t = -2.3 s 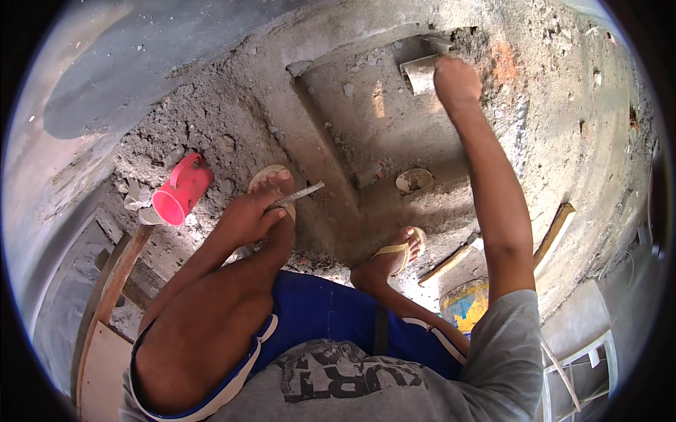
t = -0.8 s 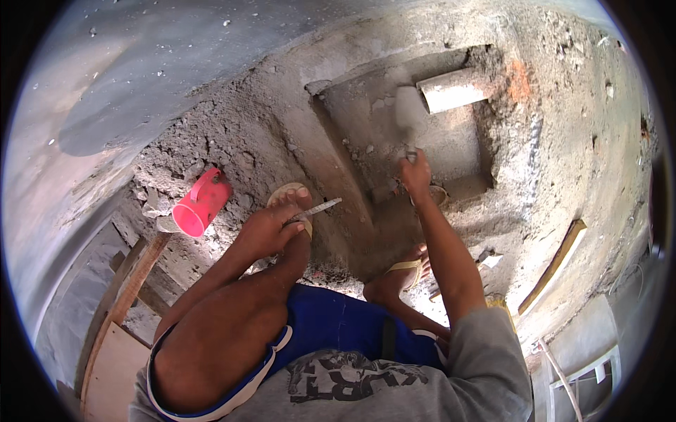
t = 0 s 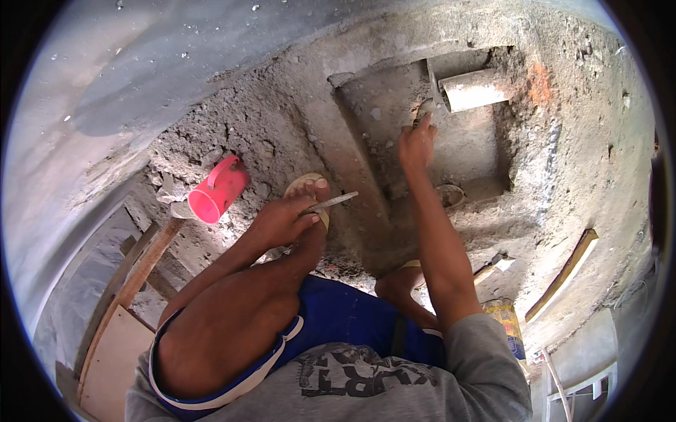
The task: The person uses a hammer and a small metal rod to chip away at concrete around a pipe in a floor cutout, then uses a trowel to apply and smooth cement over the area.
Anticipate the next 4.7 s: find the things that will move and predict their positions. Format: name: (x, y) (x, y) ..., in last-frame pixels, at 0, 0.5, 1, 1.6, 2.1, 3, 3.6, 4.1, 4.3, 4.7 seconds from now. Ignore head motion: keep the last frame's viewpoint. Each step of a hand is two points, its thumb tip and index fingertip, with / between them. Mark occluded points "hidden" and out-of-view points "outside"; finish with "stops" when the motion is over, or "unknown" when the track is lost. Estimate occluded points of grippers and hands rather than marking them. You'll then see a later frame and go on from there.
metal trowel: (431, 93) (363, 99) (402, 107) (413, 121) (391, 164) (401, 123) (410, 190) (417, 180) (356, 151) (248, 111)
small metal rod (chisel): (331, 203) (332, 204) (344, 212) (341, 205) (340, 204) (309, 212) (293, 225) (308, 220) stops
left hand: (315, 222)/(315, 208) (318, 220)/(317, 207) (325, 225)/(324, 213) (323, 221)/(321, 209) (322, 222)/(321, 211) (299, 234)/(299, 221) (291, 243)/(289, 233) (297, 240)/(296, 227) (299, 244)/(299, 228) (300, 245)/(300, 231)
right hand: (405, 131)/(430, 116) (381, 140)/(381, 122) (416, 157)/(410, 135) (412, 169)/(416, 143) (410, 193)/(406, 169) (438, 146)/(430, 132) (444, 177)/(436, 173) (467, 188)/(457, 176) (422, 161)/(410, 149) (333, 128)/(327, 116)

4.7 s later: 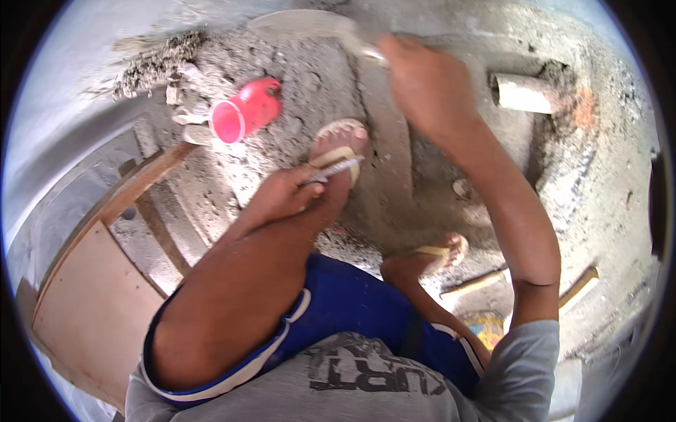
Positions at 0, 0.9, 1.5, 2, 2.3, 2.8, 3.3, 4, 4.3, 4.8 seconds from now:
metal trowel: (317, 26) (500, 152) (480, 163) (483, 146) (472, 137) (448, 80) (437, 137) (440, 174) (454, 169) (218, 25)
small metal rod (chisel): (334, 170) (322, 169) (324, 169) (326, 169) (332, 169) (320, 168) (326, 166) (329, 169) (333, 167) (336, 171)
right hand: (402, 70)/(398, 57) (534, 171)/(529, 168) (512, 179)/(508, 167) (513, 175)/(509, 171) (501, 168)/(502, 162) (474, 123)/(474, 112) (475, 153)/(466, 144) (482, 179)/(466, 170) (502, 186)/(491, 176) (352, 71)/(347, 70)

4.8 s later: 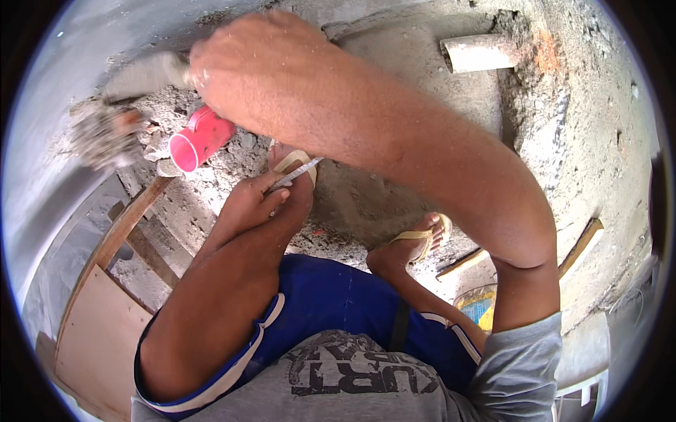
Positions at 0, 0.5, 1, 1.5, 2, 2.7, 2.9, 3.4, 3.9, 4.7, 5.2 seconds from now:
metal trowel: (148, 76) (432, 115) (426, 117) (410, 152) (421, 129) (423, 152) (372, 97) (330, 33) (299, 37) (326, 63) (360, 143)
small metal rod (chisel): (295, 174) (291, 174) (296, 171) (299, 168) (291, 174) (296, 169) (308, 163) (311, 167) (312, 172) (311, 169) (311, 161)
right hand: (270, 80)/(267, 80) (473, 140)/(469, 130) (469, 130)/(458, 121) (454, 153)/(448, 150) (473, 146)/(466, 139) (455, 195)/(462, 189) (403, 151)/(413, 139) (344, 84)/(360, 79) (299, 90)/(312, 81) (367, 97)/(369, 92) (398, 179)/(404, 170)

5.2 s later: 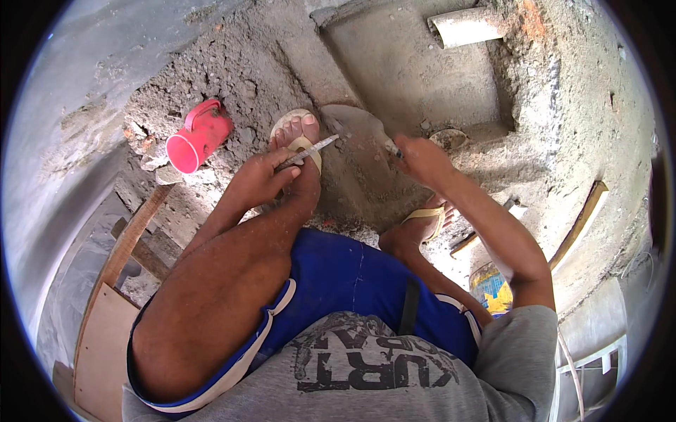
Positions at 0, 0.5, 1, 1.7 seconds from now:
metal trowel: (357, 127) (375, 156) (385, 180) (393, 184)
right hand: (401, 158)/(405, 148) (426, 183)/(424, 170) (437, 182)/(427, 175) (443, 176)/(426, 171)

